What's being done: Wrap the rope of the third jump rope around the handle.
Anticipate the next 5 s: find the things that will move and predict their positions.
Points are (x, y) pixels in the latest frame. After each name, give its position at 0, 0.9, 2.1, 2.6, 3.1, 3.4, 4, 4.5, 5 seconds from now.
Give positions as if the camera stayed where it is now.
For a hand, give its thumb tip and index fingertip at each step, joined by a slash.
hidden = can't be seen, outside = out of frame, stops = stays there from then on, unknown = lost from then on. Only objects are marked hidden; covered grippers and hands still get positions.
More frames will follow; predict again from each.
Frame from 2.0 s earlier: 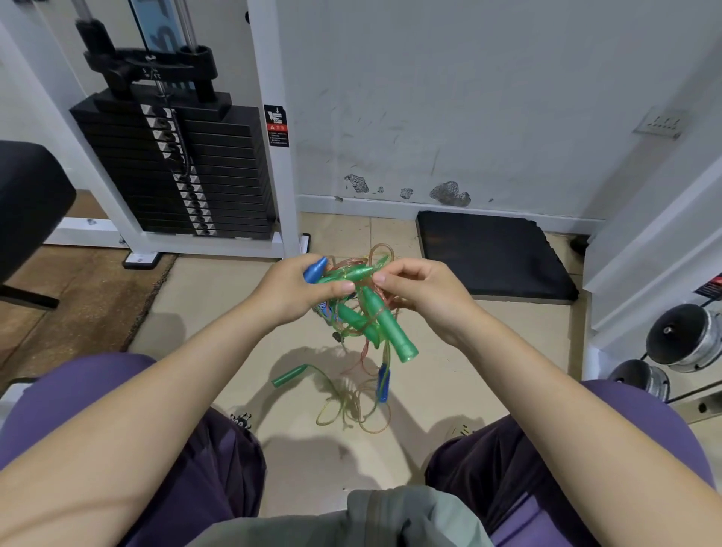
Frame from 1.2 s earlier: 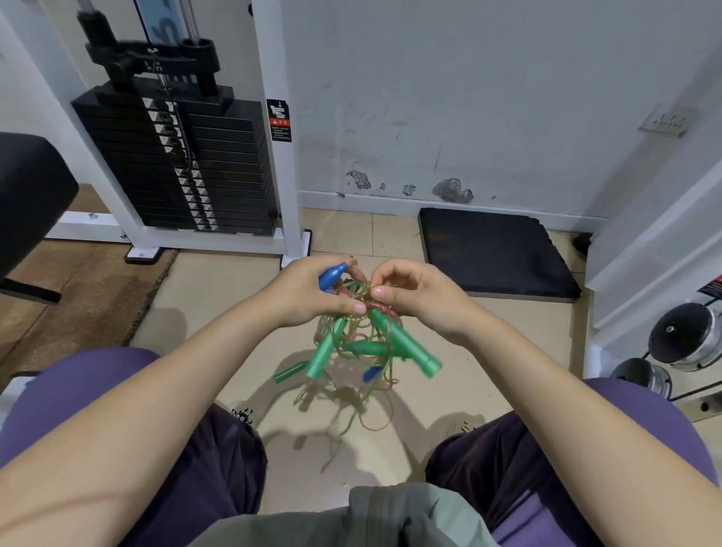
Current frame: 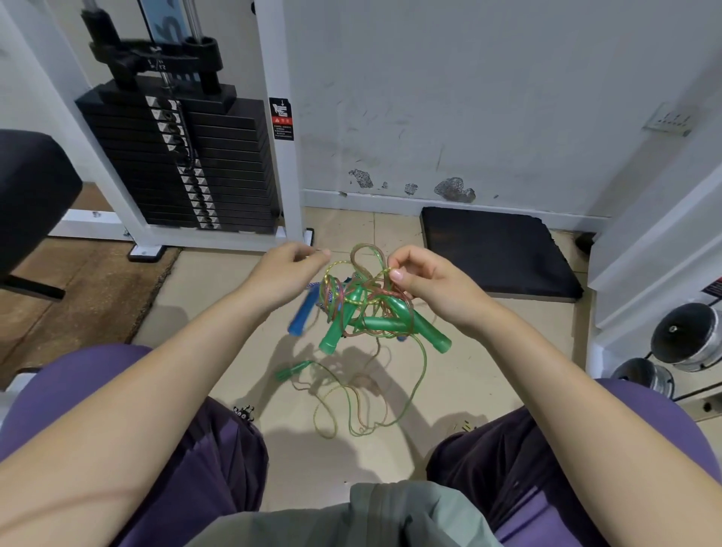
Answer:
tangled jump ropes with green and blue handles: (361, 310) (363, 314) (348, 332) (350, 334) (350, 335) (349, 334) (347, 326) (348, 330) (364, 336)
left hand: (326, 249)/(324, 256) (357, 273)/(360, 282) (363, 290)/(354, 300) (366, 291)/(364, 295) (373, 288)/(365, 299) (374, 287)/(367, 294) (372, 283)/(364, 292) (375, 283)/(361, 293) (369, 278)/(371, 288)
right hand: (392, 274)/(391, 275) (381, 300)/(381, 291) (399, 303)/(402, 303) (395, 290)/(392, 292) (391, 295)/(390, 299) (387, 297)/(383, 304) (374, 295)/(377, 301) (375, 285)/(377, 284) (367, 284)/(382, 293)

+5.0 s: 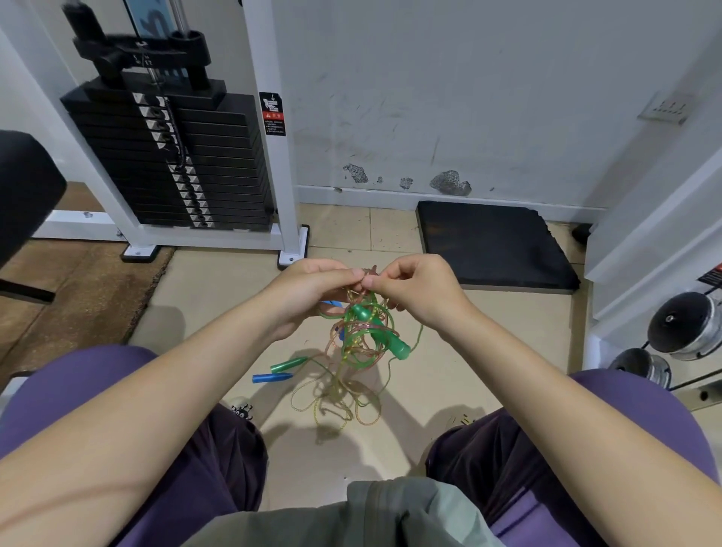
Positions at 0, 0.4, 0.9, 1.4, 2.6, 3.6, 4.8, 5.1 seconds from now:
tangled jump ropes with green and blue handles: (359, 333) (356, 329) (351, 321) (342, 325) (350, 303) (362, 292) (358, 313) (352, 335)
left hand: (363, 275)/(365, 284) (363, 285)/(346, 274) (343, 269)/(335, 274) (344, 267)/(335, 274) (328, 250)/(326, 258) (342, 271)/(340, 273) (347, 318)/(338, 304) (345, 297)/(341, 298)
right hand: (361, 280)/(376, 289) (368, 291)/(377, 280) (367, 279)/(369, 284) (377, 270)/(368, 287) (348, 323)/(352, 282) (367, 290)/(380, 264) (380, 266)/(391, 280) (391, 261)/(385, 276)

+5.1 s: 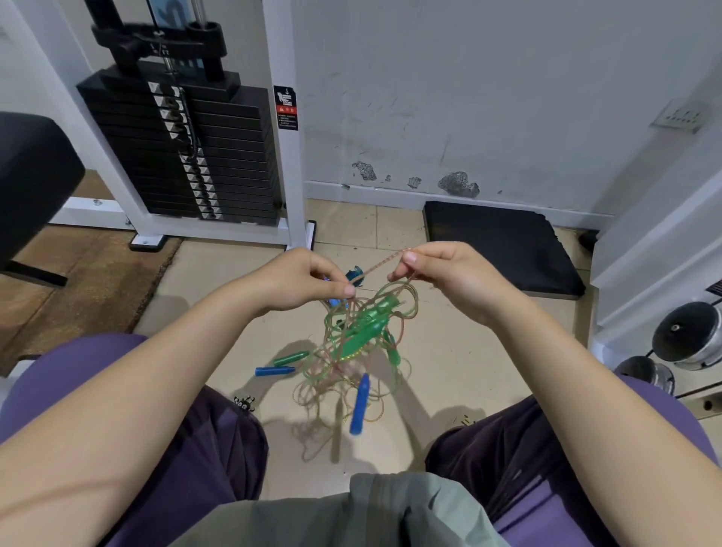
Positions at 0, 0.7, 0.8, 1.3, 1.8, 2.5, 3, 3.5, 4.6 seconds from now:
tangled jump ropes with green and blue handles: (361, 330) (362, 348) (349, 347) (387, 363) (360, 324) (375, 305) (373, 322) (361, 331) (367, 294)
left hand: (355, 293)/(352, 293) (360, 273)/(364, 288) (356, 237)/(367, 253) (385, 319)/(385, 317) (357, 249)/(364, 258) (335, 272)/(297, 264) (375, 299)/(369, 300) (372, 275)/(365, 291) (329, 226)/(310, 255)
right hand: (403, 258)/(396, 273) (403, 241)/(396, 262) (388, 262)/(384, 276) (390, 244)/(376, 254) (378, 303)/(373, 297) (404, 253)/(394, 260) (392, 251)/(382, 260) (384, 293)/(383, 291) (418, 238)/(419, 253)

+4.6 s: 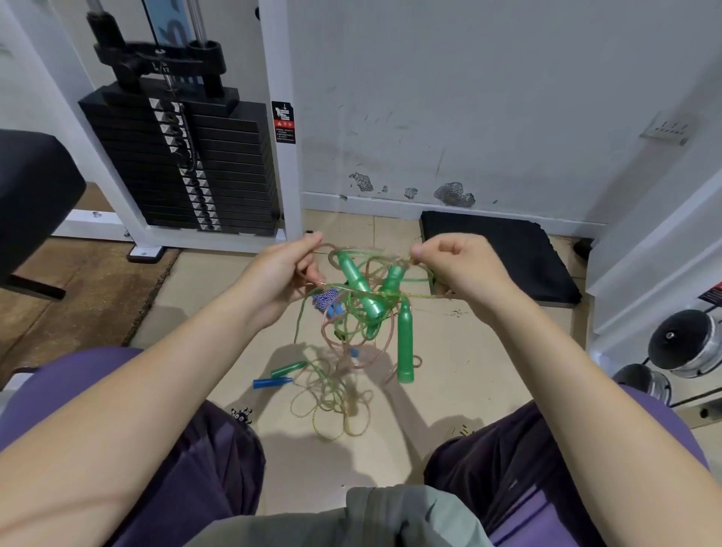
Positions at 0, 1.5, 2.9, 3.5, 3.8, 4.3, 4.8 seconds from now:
tangled jump ropes with green and blue handles: (363, 305) (356, 345) (338, 380) (350, 368) (343, 383) (347, 365) (357, 358)
left hand: (326, 238)/(306, 267) (359, 269)/(369, 271) (367, 288)/(372, 301) (360, 255)/(374, 268) (367, 259)/(374, 272) (375, 343)/(382, 330) (375, 296)/(379, 306)
right hand: (413, 249)/(414, 264) (363, 319)/(367, 313) (393, 259)/(394, 251) (340, 325)/(343, 302) (339, 320)/(350, 291) (369, 283)/(370, 284) (379, 289)/(374, 269)

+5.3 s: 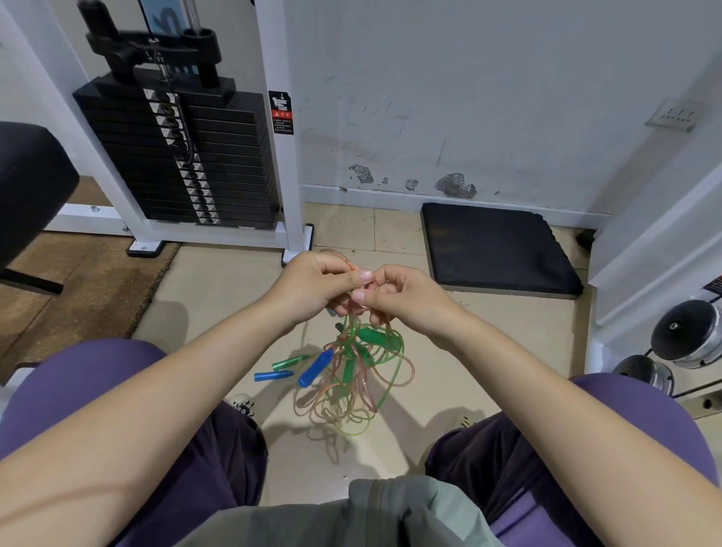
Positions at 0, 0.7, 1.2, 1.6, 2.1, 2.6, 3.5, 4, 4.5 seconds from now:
tangled jump ropes with green and blue handles: (350, 361) (360, 335) (350, 353) (314, 396) (307, 400) (306, 400) (338, 419) (348, 416) (348, 416)
left hand: (369, 274)/(366, 286) (366, 315)/(367, 293) (368, 300)/(356, 308) (365, 293)/(368, 289) (343, 240)/(341, 253) (343, 238)/(366, 250) (363, 255)/(368, 264) (366, 316)/(363, 314) (381, 306)/(371, 305)
right hand: (353, 299)/(363, 296) (395, 254)/(399, 257) (414, 221)/(413, 221) (390, 269)/(382, 227) (376, 302)/(381, 308) (363, 313)/(363, 313) (354, 336)/(347, 322) (405, 237)/(398, 238) (400, 240)/(396, 246)

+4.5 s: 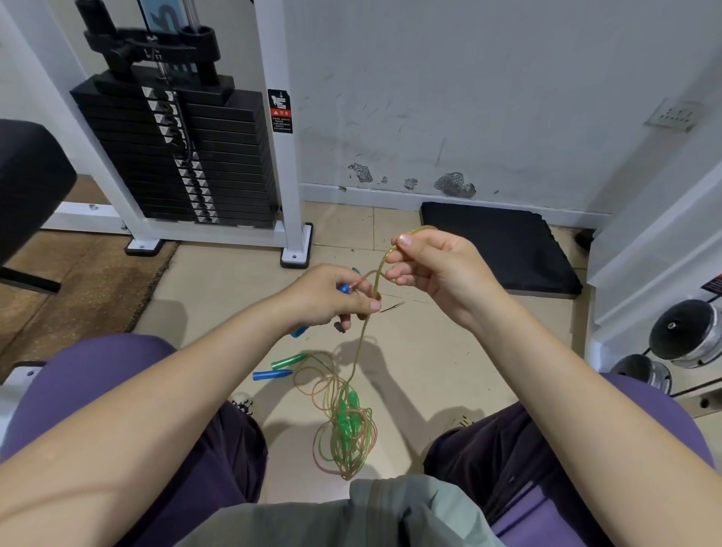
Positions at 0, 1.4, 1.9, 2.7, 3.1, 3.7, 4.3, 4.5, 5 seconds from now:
tangled jump ropes with green and blue handles: (346, 415) (356, 383) (355, 348) (350, 344) (362, 338) (382, 308) (358, 331) (351, 332) (351, 353)
left hand: (380, 305)/(370, 304) (347, 231)/(353, 232) (359, 299)/(364, 287) (369, 275)/(365, 284) (365, 284)/(358, 272) (346, 280)/(338, 271) (368, 297)/(368, 294) (363, 294)/(369, 295) (368, 305)/(371, 299)
right hand: (399, 239)/(394, 245) (368, 308)/(365, 309) (385, 271)/(378, 279) (363, 296)/(375, 287) (374, 276)/(377, 277) (447, 234)/(430, 244) (414, 227)/(415, 230) (416, 242)/(440, 232) (377, 292)/(377, 285)

